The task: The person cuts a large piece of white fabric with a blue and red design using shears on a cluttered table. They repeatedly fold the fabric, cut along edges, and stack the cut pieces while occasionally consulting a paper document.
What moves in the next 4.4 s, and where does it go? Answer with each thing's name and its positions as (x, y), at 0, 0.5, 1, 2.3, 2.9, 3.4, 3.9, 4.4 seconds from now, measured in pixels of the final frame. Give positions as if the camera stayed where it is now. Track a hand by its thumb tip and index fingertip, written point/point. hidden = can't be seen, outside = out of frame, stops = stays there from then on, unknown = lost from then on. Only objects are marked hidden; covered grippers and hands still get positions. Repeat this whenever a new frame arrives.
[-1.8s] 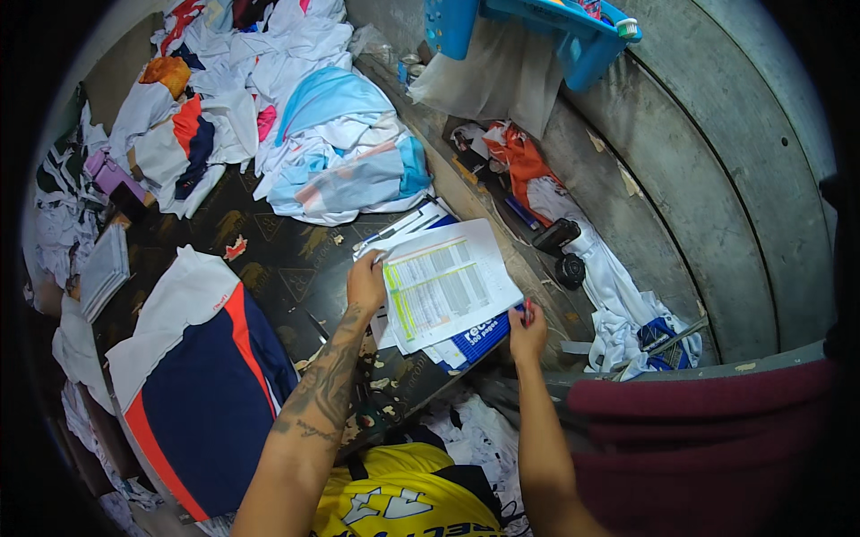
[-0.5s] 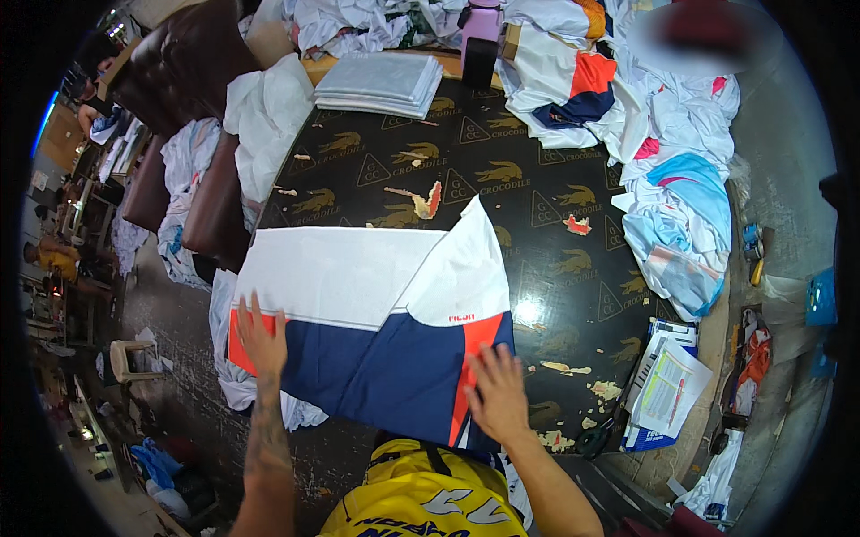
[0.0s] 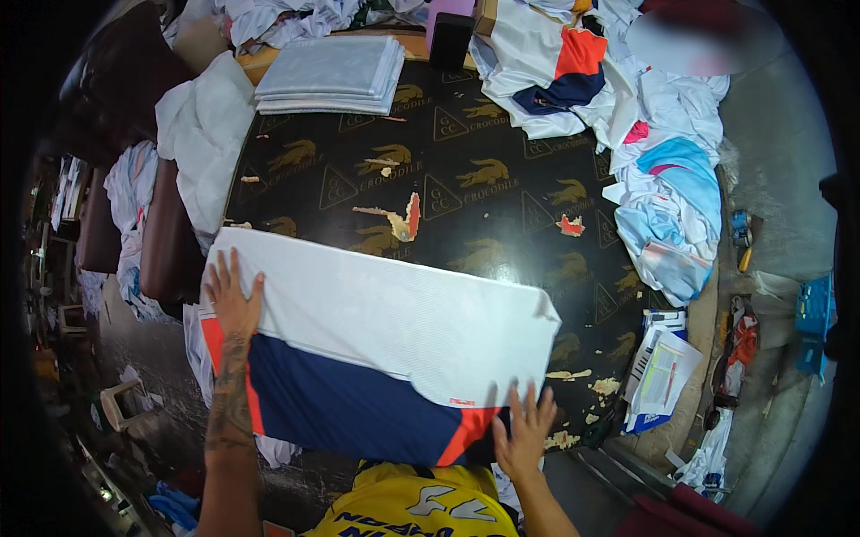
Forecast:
white fabric with plain navy and red panel: (376, 352) (421, 289) (414, 284) (436, 313) (432, 304) (427, 298) (411, 287) (425, 306)
left hand: (266, 275)/(238, 245) (309, 163)/(286, 133) (284, 407)/(318, 398) (273, 205)/(264, 205) (305, 229)/(286, 202) (485, 215)/(478, 208) (539, 307)/(542, 271) (286, 385)/(256, 366)
right hand: (496, 423)/(517, 389) (569, 232)/(585, 199) (533, 428)/(542, 416) (606, 270)/(605, 283) (594, 319)/(597, 322) (572, 404)/(575, 416) (569, 405)/(571, 412) (585, 392)/(595, 382)

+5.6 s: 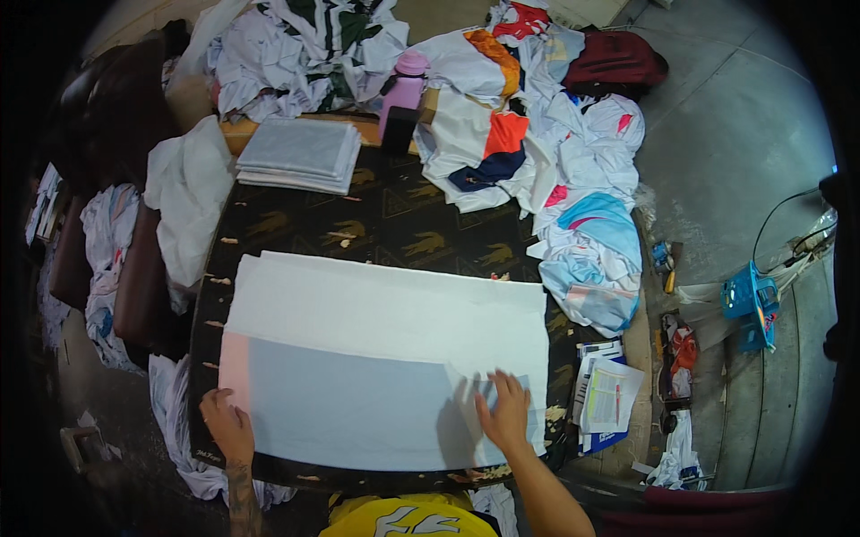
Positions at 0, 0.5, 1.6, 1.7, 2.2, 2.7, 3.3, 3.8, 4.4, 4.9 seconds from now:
white fabric with plain navy and red panel: (387, 362) (383, 319) stops
white, navy and red fabric with Pickle Pad logo: (486, 154) (481, 154) (607, 370) (527, 424) outside (353, 423) (339, 406) (341, 525) (399, 514) (402, 369)
right hand: (477, 398)/(488, 377) (533, 173)/(546, 170) unknown

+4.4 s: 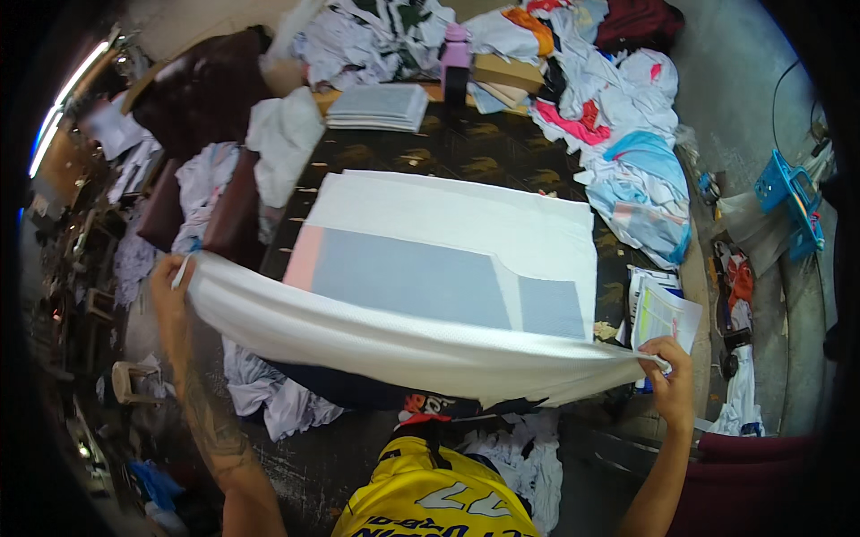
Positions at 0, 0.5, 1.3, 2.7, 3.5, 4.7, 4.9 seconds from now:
white, navy and red fabric with Pickle Pad logo: (410, 352) (447, 236) (425, 277) (453, 287) (447, 280) (438, 268) (424, 270)
left hand: (178, 257)/(182, 255) (293, 133)/(281, 129) (291, 347)/(287, 334) (343, 198)/(336, 205) (424, 255)/(422, 232) (349, 318)/(328, 293) (275, 313)/(263, 313)
right hand: (644, 362)/(647, 357) (639, 179)/(641, 189) (561, 404)/(564, 380) (604, 260)/(608, 273) (586, 306)/(591, 308) (591, 372)/(596, 373) (598, 371)/(600, 375)

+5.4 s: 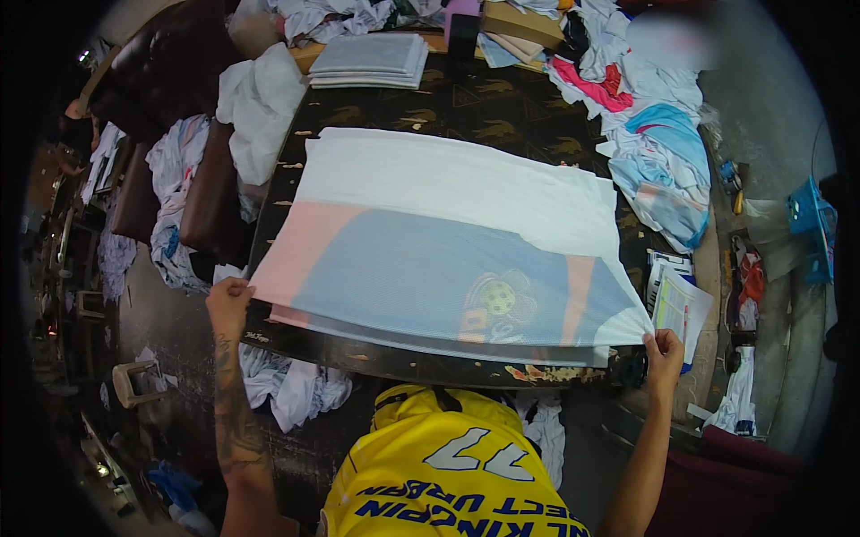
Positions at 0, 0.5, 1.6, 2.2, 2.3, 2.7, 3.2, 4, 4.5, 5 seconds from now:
white, navy and red fabric with Pickle Pad logo: (450, 248) (452, 251) (494, 254) (462, 255) (458, 256) (443, 250) (433, 248) (471, 267) stops
large shears with dark green handles: (626, 365) (626, 365) (626, 365) hidden hidden hidden hidden (622, 376) (557, 415) (554, 398)
left hand: (251, 291)/(246, 288) (269, 309)/(254, 305) (585, 291)/(591, 271) (419, 354)/(423, 330) (402, 345)/(398, 316) (275, 315)/(271, 319) (288, 305)/(270, 291) (540, 371)/(545, 358) (550, 365)/(553, 357) (553, 365)/(562, 355)
right hand: (647, 338)/(650, 345) (614, 357)/(616, 361) (600, 350)/(605, 365) (594, 362)/(602, 361) (593, 363)/(603, 361) (544, 361)/(544, 375) (541, 355)/(542, 375) (615, 387)/(624, 382) (545, 456)/(551, 452) (534, 436)/(536, 440)

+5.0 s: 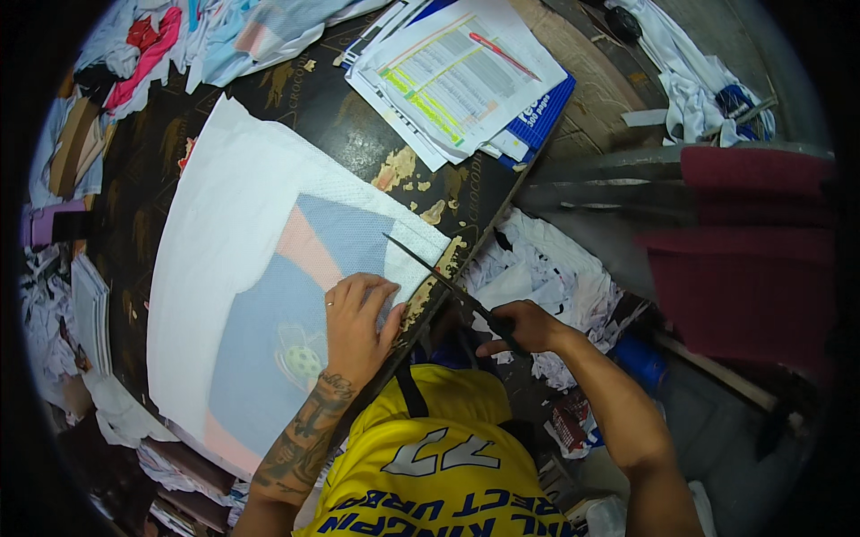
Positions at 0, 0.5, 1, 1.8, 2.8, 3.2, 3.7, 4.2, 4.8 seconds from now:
large shears with dark green handles: (460, 293) (432, 288) (460, 292) (407, 223) (320, 155) (322, 158) (310, 205) (301, 263) (284, 263)
left hand: (397, 308)/(392, 290) (392, 308)/(394, 288) (310, 222)/(309, 202) (395, 296)/(386, 267) (391, 239)/(363, 225) (393, 239)/(363, 225) (387, 235)/(351, 225) (364, 337)/(358, 324) (301, 332)/(277, 318)
right hand: (479, 356)/(496, 338) (436, 369)/(456, 352) (479, 348)/(510, 352) (463, 273)/(501, 254) (393, 115)/(384, 87) (397, 123)/(391, 81) (384, 183)/(384, 132) (370, 275)/(388, 217) (349, 264)/(378, 209)

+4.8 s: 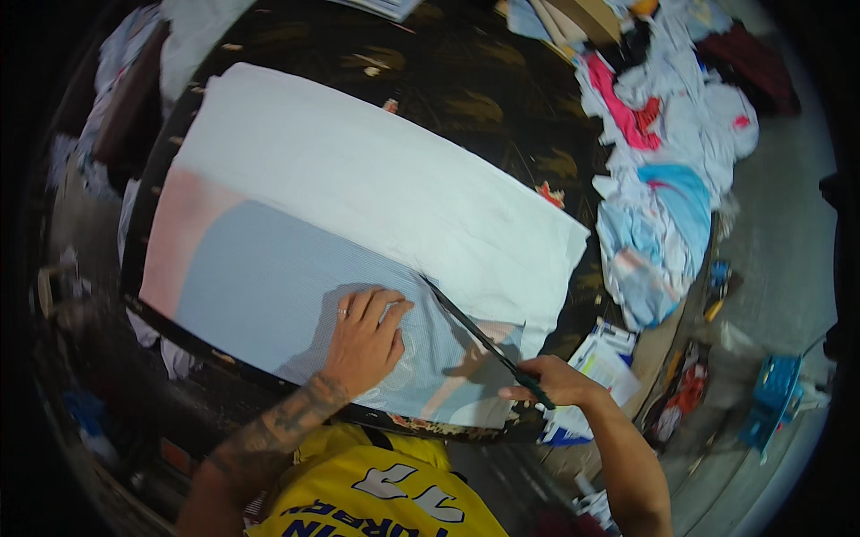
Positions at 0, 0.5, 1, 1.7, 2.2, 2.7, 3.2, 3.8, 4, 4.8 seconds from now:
white, navy and red fabric with Pickle Pad logo: (349, 255) (349, 255) (349, 255) (349, 255) (349, 255) (349, 255) (349, 255) (338, 286) (352, 299) (402, 351)
large shears with dark green handles: (486, 341) (462, 280) (408, 253) (332, 220) (298, 196) (264, 169) (472, 455) (424, 440) (420, 450) (408, 422)
white fabric offcut: hidden hidden hidden hidden hidden (283, 122) (529, 265) (489, 536) hidden hidden
left hand: (400, 343)/(410, 316) (401, 336)/(404, 300) (407, 340)/(411, 303) (414, 351)/(422, 310) (416, 343)/(426, 313) (391, 324)/(399, 289) (510, 259)/(507, 231) (442, 348)/(468, 329) (477, 345)/(501, 334) (407, 378)/(417, 369)
right hand: (493, 391)/(520, 389) (488, 331)/(518, 312) (429, 310)/(470, 293) (346, 274)/(394, 259) (312, 251)/(360, 229) (270, 212)/(322, 197) (446, 466)/(444, 480) (389, 459)/(387, 474) (381, 473)/(381, 487) (372, 456)/(383, 461)

